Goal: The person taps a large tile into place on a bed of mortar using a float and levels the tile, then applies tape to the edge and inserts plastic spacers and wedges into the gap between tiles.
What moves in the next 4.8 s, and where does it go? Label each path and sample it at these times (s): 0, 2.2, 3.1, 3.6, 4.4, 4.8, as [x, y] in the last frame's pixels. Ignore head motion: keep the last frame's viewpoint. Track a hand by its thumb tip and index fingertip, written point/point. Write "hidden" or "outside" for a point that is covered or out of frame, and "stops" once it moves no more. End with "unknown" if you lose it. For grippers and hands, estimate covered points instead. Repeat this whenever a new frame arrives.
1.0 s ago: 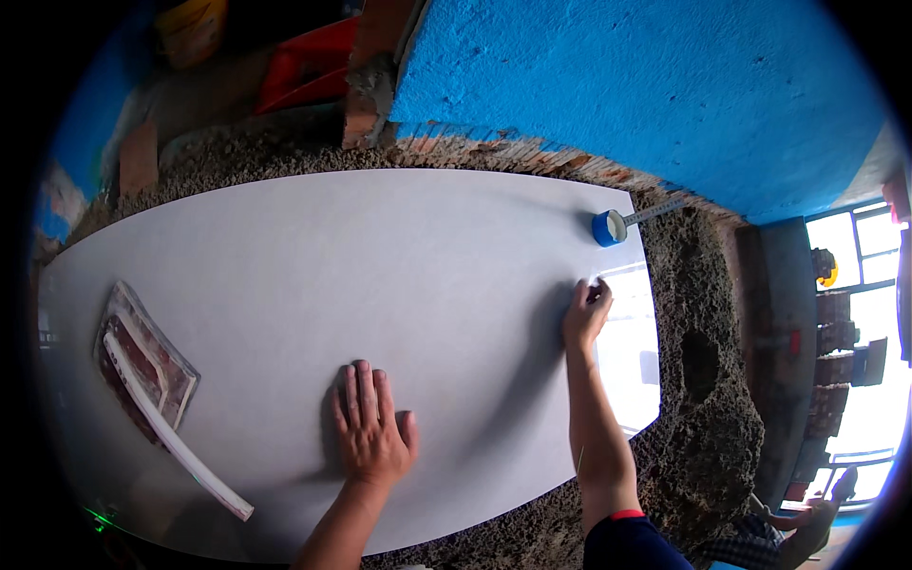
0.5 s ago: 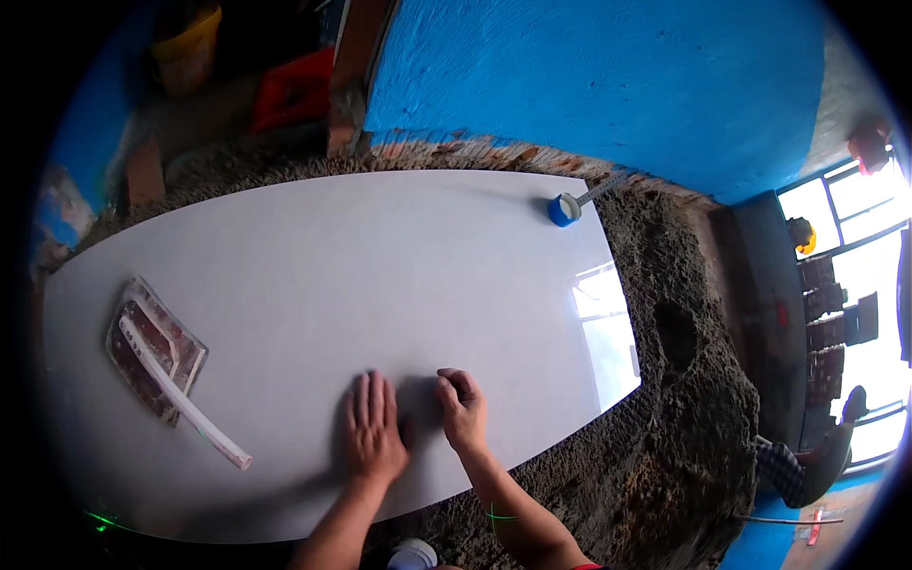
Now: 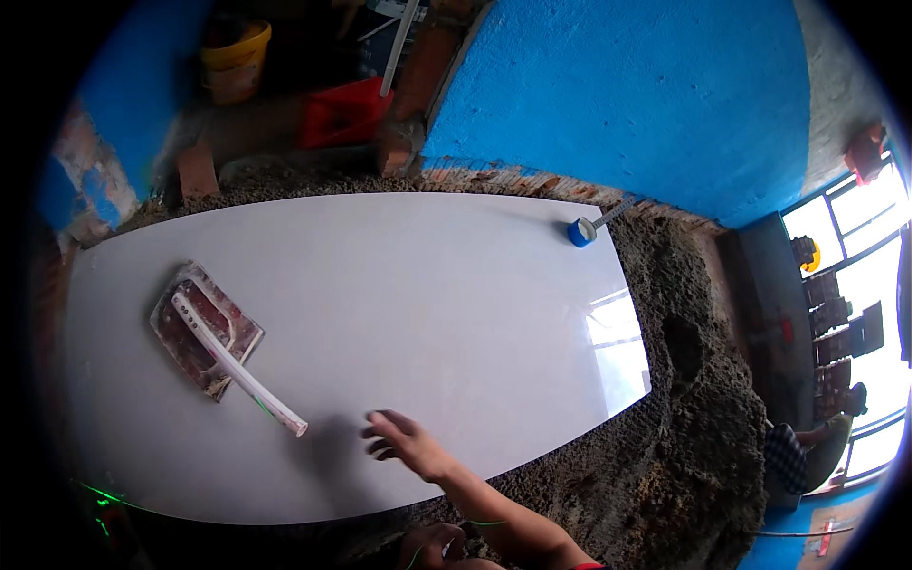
rubber float with long white handle: [208, 333] [254, 364] [212, 384] [271, 374] [283, 382] [287, 352]
left hand: [460, 537]/[457, 533] [143, 435]/[116, 436] [137, 430]/[116, 435] [139, 435]/[115, 438] [157, 472]/[132, 480] [129, 393]/[106, 404]
right hand: [375, 411]/[364, 417] [306, 388]/[326, 395] [247, 397]/[286, 426] [314, 391]/[340, 400] [328, 390]/[358, 410] [339, 351]/[367, 382]

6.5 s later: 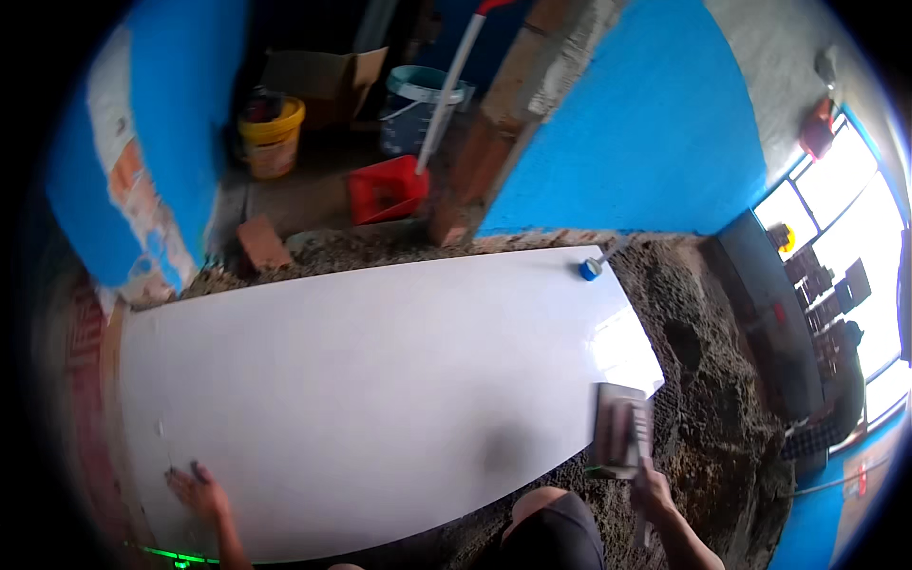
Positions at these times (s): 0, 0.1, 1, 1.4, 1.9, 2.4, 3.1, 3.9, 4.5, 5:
rubber float with long white handle: [621, 430] [652, 440] [544, 362] [518, 339] [484, 310] [466, 327] [494, 274] [510, 388] [382, 363] [274, 379]
left hand: [198, 458]/[172, 460] [200, 460]/[174, 462] [209, 470]/[186, 482] [216, 475]/[186, 487] [216, 472]/[187, 487] [211, 473]/[183, 485] [210, 474]/[184, 485] [222, 454]/[189, 468] [222, 450]/[192, 463] [264, 516]/[230, 529]
right hand: [630, 457]/[623, 483] [668, 472]/[656, 497] [572, 388]/[562, 402] [595, 395]/[585, 413] [519, 328]/[525, 353] [548, 341]/[549, 374] [571, 312]/[568, 349] [525, 378]/[537, 404] [443, 338]/[468, 359] [333, 392]/[323, 371]

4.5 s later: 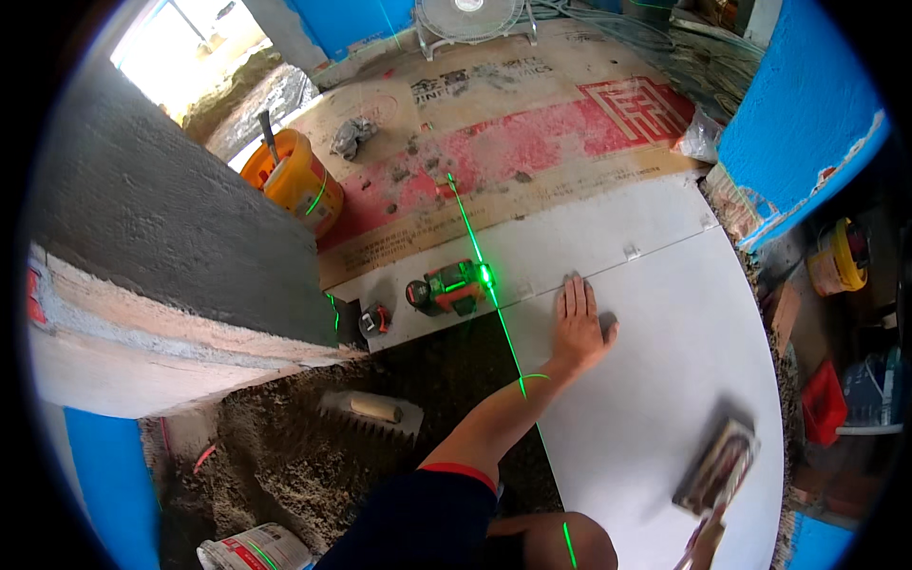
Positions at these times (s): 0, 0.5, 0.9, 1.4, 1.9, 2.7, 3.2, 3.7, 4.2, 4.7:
rubber float with long white handle: [717, 469] [728, 403] stops
yellow-orange bucket of wedges and tools: [294, 185] [294, 185] [294, 185] [294, 185] [294, 185] [293, 176] [318, 155] [325, 178] [331, 172] [331, 172]
left hand: [612, 323]/[585, 286] [562, 380]/[531, 337] [546, 373]/[515, 326] [535, 379]/[510, 332] [488, 239]/[488, 212] [301, 175]/[295, 170] [328, 155]/[325, 165] [331, 152]/[335, 152] [332, 152]/[334, 155] [332, 156]/[333, 159]
right hand: [724, 504]/[705, 529] [692, 433]/[709, 420] [613, 362]/[649, 349] [614, 329]/[651, 316] [630, 323]/[658, 308] [615, 325]/[644, 310] [610, 317]/[639, 302] [613, 330]/[643, 314] stops

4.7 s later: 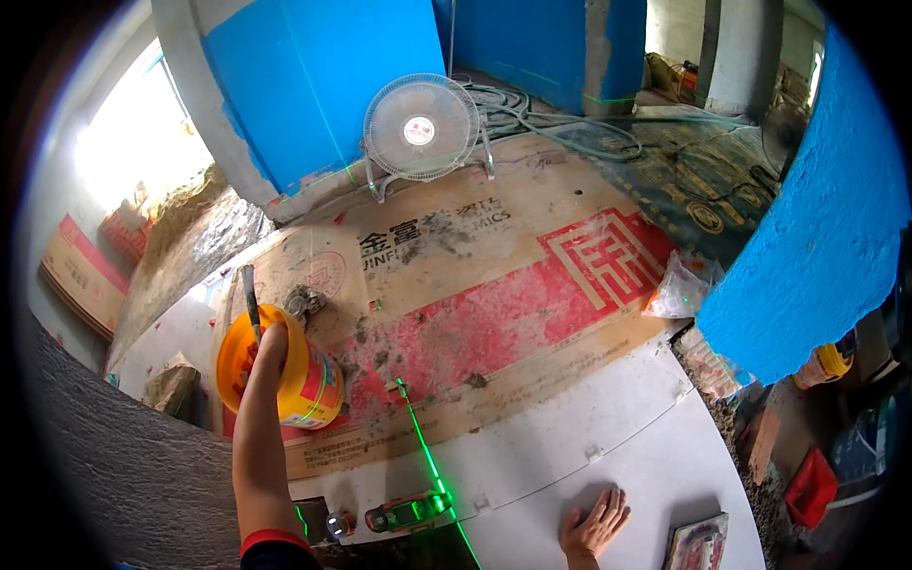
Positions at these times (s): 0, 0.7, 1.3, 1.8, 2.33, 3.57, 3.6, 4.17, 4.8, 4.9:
red plastic tile wedge: hidden hidden hidden hidden [516, 540] [501, 522] [500, 521] [494, 522] [489, 515] [490, 514]
left hand: [287, 330]/[288, 332] [292, 330]/[293, 324] [329, 342]/[326, 312] [552, 509]/[547, 494] [526, 545]/[522, 531] [497, 557]/[505, 521] [495, 556]/[504, 522] [492, 531]/[488, 500] stops
right hand: [579, 512]/[612, 491] [587, 505]/[616, 486] [587, 503]/[616, 484] [601, 501]/[615, 484] [586, 542]/[595, 531] [509, 532]/[514, 519] [508, 531]/[513, 519] [490, 531]/[497, 518] [491, 525]/[487, 502] [491, 526]/[485, 503]

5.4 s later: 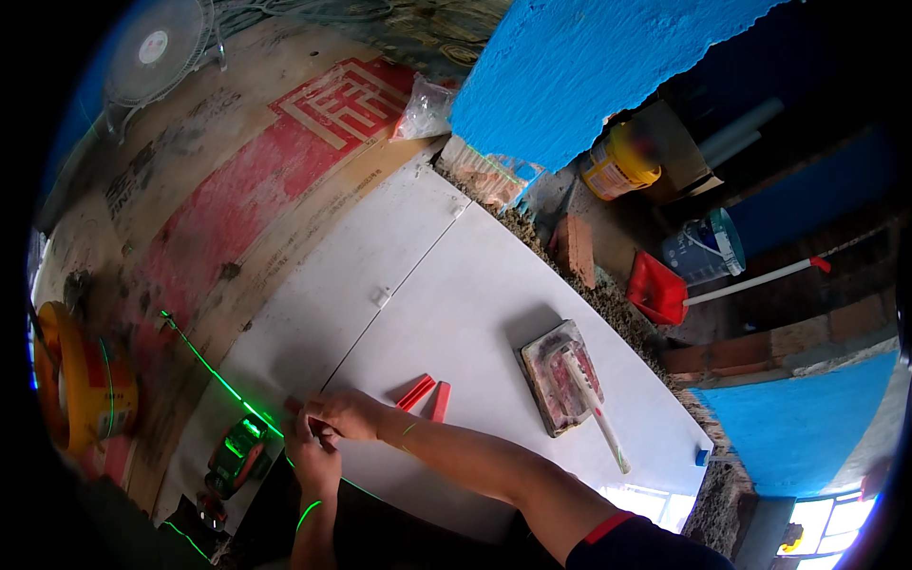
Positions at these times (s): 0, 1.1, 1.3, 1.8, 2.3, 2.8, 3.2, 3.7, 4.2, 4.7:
red plastic tile wedge: [440, 402] [407, 317] [397, 317] [393, 313] [387, 310] [387, 306] [381, 303] stops
red plastic tile wedge: [415, 392] [415, 392] [415, 392] [415, 392] [415, 392] [415, 392] [415, 392] [415, 392] [414, 390] [476, 229]
left hand: [323, 436]/[304, 409] [392, 372]/[366, 336] [382, 350]/[350, 313] [367, 322]/[332, 288] [357, 325]/[327, 292] [360, 325]/[330, 292] [375, 330]/[335, 294] [376, 331]/[336, 297] [360, 329]/[331, 294] [360, 330]/[329, 296]
right hand: [325, 429]/[312, 416] [419, 333]/[417, 320] [406, 328]/[403, 314] [405, 331]/[399, 316] [390, 313]/[412, 310] [384, 299]/[401, 345] [386, 295]/[403, 346] [385, 316]/[392, 347] [402, 428]/[395, 408] [482, 242]/[489, 230]

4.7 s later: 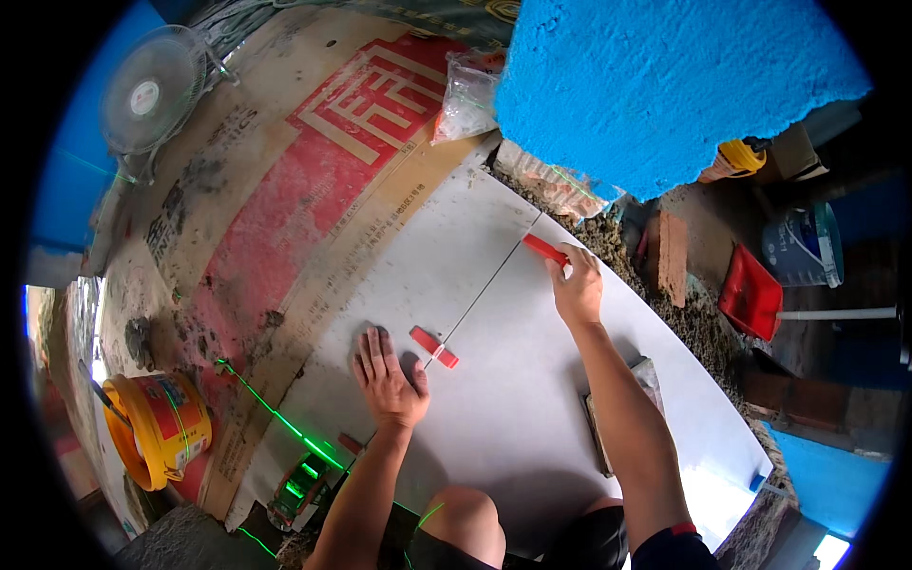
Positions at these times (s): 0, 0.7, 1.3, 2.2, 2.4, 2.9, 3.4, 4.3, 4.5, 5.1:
red plastic tile wedge: [546, 251] [537, 248] [532, 238] [525, 236] [528, 236] [518, 230] stops
left hand: [417, 363]/[381, 332] [421, 366]/[383, 334] [419, 365]/[384, 334] [433, 365]/[397, 336] [431, 364]/[399, 338] [417, 363]/[381, 334] [419, 366]/[384, 335] [429, 366]/[393, 336] [427, 365]/[392, 334] [419, 359]/[383, 329]
right hand: [555, 260]/[563, 245] [538, 261]/[545, 245] [531, 250]/[540, 233] [524, 229]/[552, 257] [531, 231]/[547, 253] [534, 227]/[542, 259] [519, 221]/[534, 252] [540, 217]/[559, 257] [536, 220]/[568, 249] [512, 345]/[524, 324]

